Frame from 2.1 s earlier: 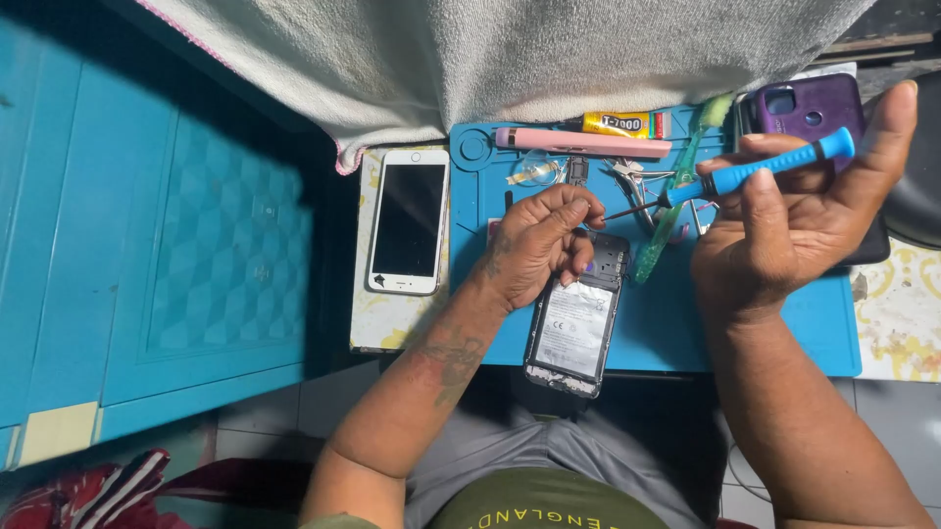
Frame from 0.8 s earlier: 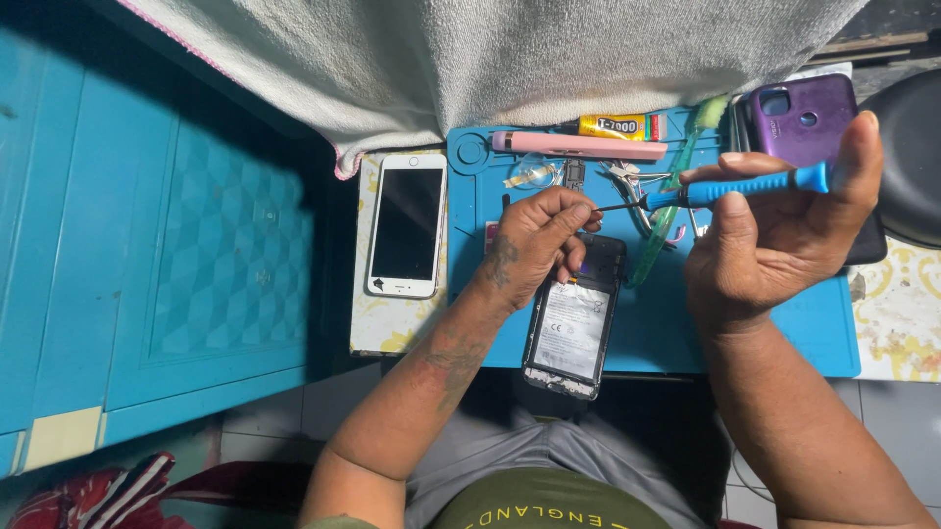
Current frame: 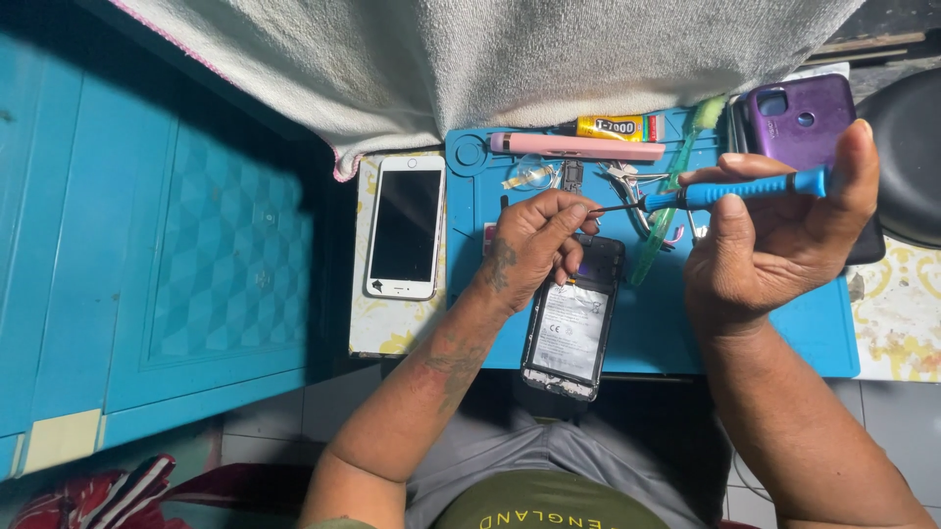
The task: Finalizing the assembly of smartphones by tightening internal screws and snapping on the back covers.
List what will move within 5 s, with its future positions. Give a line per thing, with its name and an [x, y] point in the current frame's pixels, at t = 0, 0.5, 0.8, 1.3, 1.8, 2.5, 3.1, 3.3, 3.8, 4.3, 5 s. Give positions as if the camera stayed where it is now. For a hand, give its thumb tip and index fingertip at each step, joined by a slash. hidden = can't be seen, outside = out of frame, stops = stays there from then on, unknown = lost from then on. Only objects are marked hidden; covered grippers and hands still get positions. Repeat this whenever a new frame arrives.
left hand: [584, 210]/[598, 212] [584, 210]/[597, 215] [584, 211]/[593, 218] [584, 210]/[590, 219] [581, 209]/[590, 219] [582, 206]/[587, 219] [580, 206]/[586, 218] [579, 207]/[585, 218] [580, 207]/[585, 218] [580, 206]/[586, 218] [572, 200]/[579, 210]
right hand: [734, 193]/[864, 144] [738, 190]/[870, 139] [736, 193]/[864, 142] [726, 194]/[853, 150] [715, 193]/[859, 150] [718, 193]/[865, 151] [723, 197]/[871, 157] [714, 199]/[854, 163] [713, 201]/[850, 163] [713, 201]/[850, 160] [713, 200]/[847, 167]

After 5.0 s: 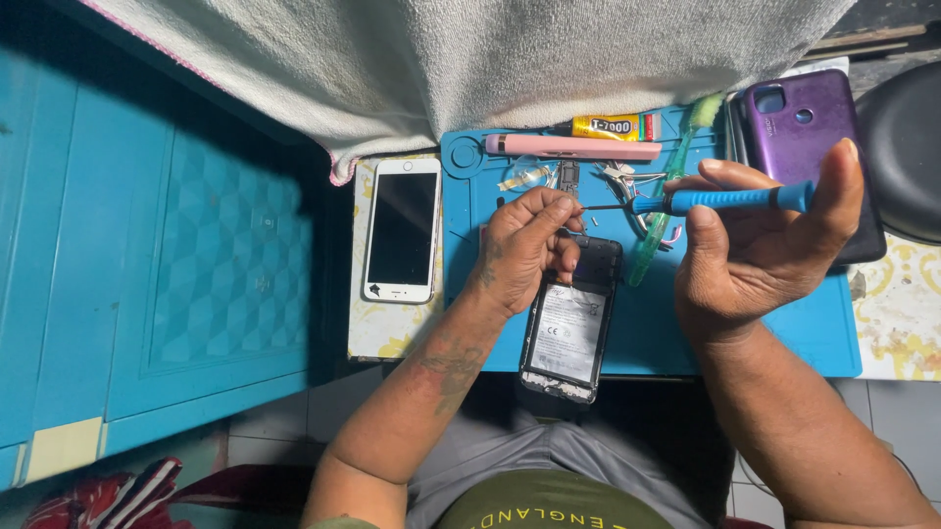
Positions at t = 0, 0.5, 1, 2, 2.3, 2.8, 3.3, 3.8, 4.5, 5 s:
blue precision screwdriver: [701, 203] [700, 201] [698, 205] [685, 213] [675, 219] [680, 214] stops
right hand: [708, 201]/[843, 167] [712, 200]/[841, 166] [705, 201]/[843, 175] [688, 211]/[816, 183] [672, 225]/[781, 195] [677, 217]/[782, 189] [675, 216]/[780, 187] [676, 215]/[784, 184] [678, 216]/[792, 183] [679, 218]/[796, 183]

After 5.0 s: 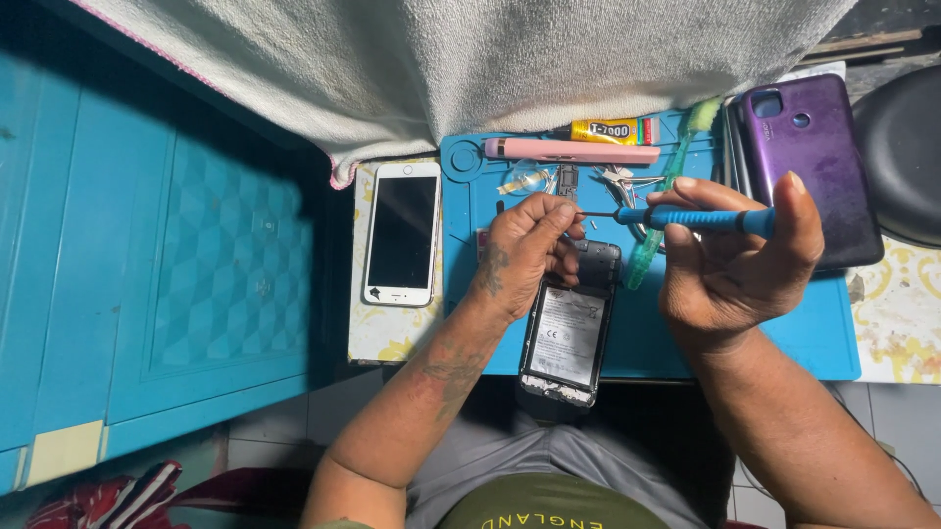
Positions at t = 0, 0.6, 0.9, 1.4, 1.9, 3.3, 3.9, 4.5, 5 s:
blue precision screwdriver: [679, 217] [680, 218] [684, 217] [684, 211] [630, 223] [614, 202] [621, 193] [608, 209] [607, 209]
left hand: [570, 210]/[579, 218] [570, 210]/[580, 216] [566, 207]/[583, 213] [583, 296]/[569, 269] [588, 318]/[561, 253] [574, 313]/[559, 255] stops
right hand: [677, 222]/[792, 188] [677, 222]/[789, 189] [680, 222]/[800, 191] [691, 209]/[809, 182] [638, 220]/[712, 183] [625, 198]/[671, 135] [632, 187]/[694, 115] [615, 202]/[664, 151] [619, 205]/[653, 152]

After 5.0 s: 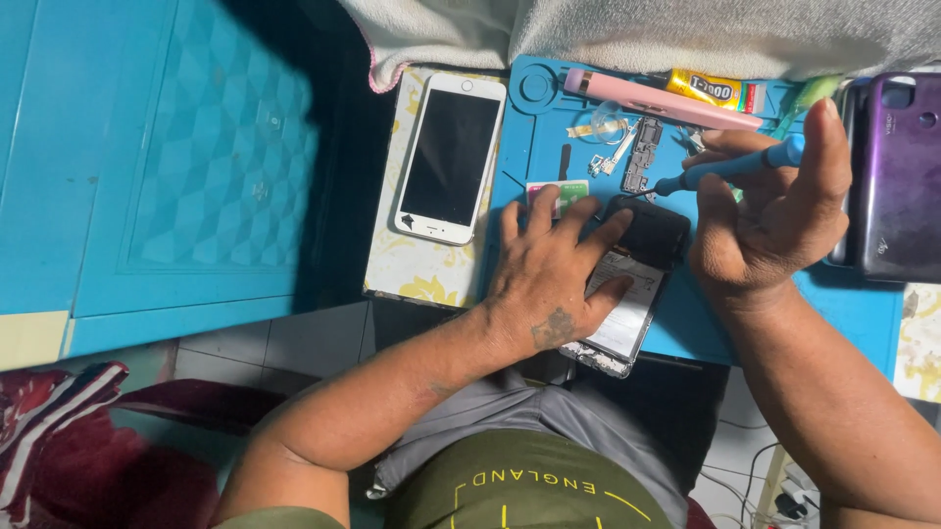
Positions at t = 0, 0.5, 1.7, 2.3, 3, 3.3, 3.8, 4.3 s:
blue precision screwdriver: [720, 172] [728, 170] [708, 171] [702, 170] [701, 170] [699, 171] [690, 170] [679, 174]
right hand: [722, 171]/[826, 112] [729, 169]/[843, 117] [712, 167]/[799, 114] [709, 168]/[788, 109] [710, 171]/[780, 116] [706, 174]/[775, 119] [697, 172]/[740, 121] [688, 173]/[714, 135]

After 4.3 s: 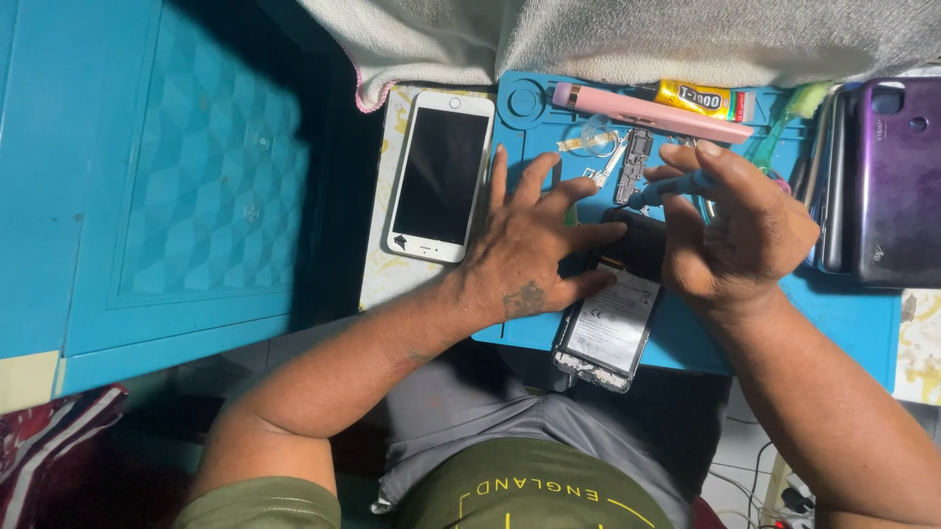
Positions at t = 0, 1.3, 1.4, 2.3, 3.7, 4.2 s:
right hand: [679, 186]/[704, 149] [680, 179]/[689, 149] [666, 181]/[680, 163] [692, 181]/[685, 147] [664, 180]/[675, 163] [681, 183]/[682, 155]

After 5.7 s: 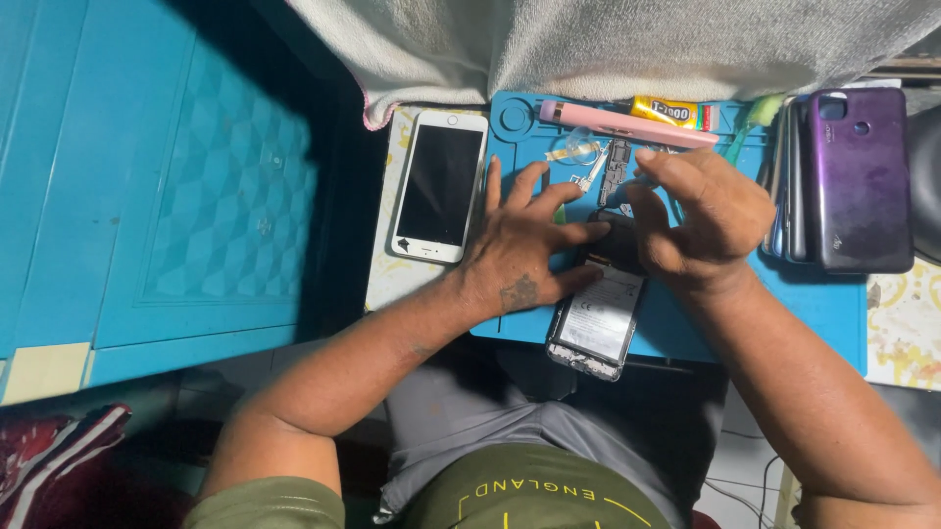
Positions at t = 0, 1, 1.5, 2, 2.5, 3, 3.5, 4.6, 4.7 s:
blue precision screwdriver: [637, 185] [637, 187] [639, 188] [686, 162] [715, 153] [728, 149] [719, 158] [724, 179] [713, 187]
left hand: [599, 281]/[604, 236] [598, 280]/[603, 238] [598, 277]/[600, 242] [593, 276]/[603, 240] [595, 276]/[603, 238] [589, 264]/[592, 224] [633, 199]/[639, 165] [622, 188]/[632, 176] [621, 187]/[630, 177]
right hand: [640, 176]/[646, 158] [656, 174]/[642, 155] [643, 177]/[641, 162] [726, 137]/[762, 98] [767, 123]/[819, 72] [772, 128]/[810, 85] [771, 145]/[790, 114] [758, 173]/[762, 149] [734, 188]/[728, 177]

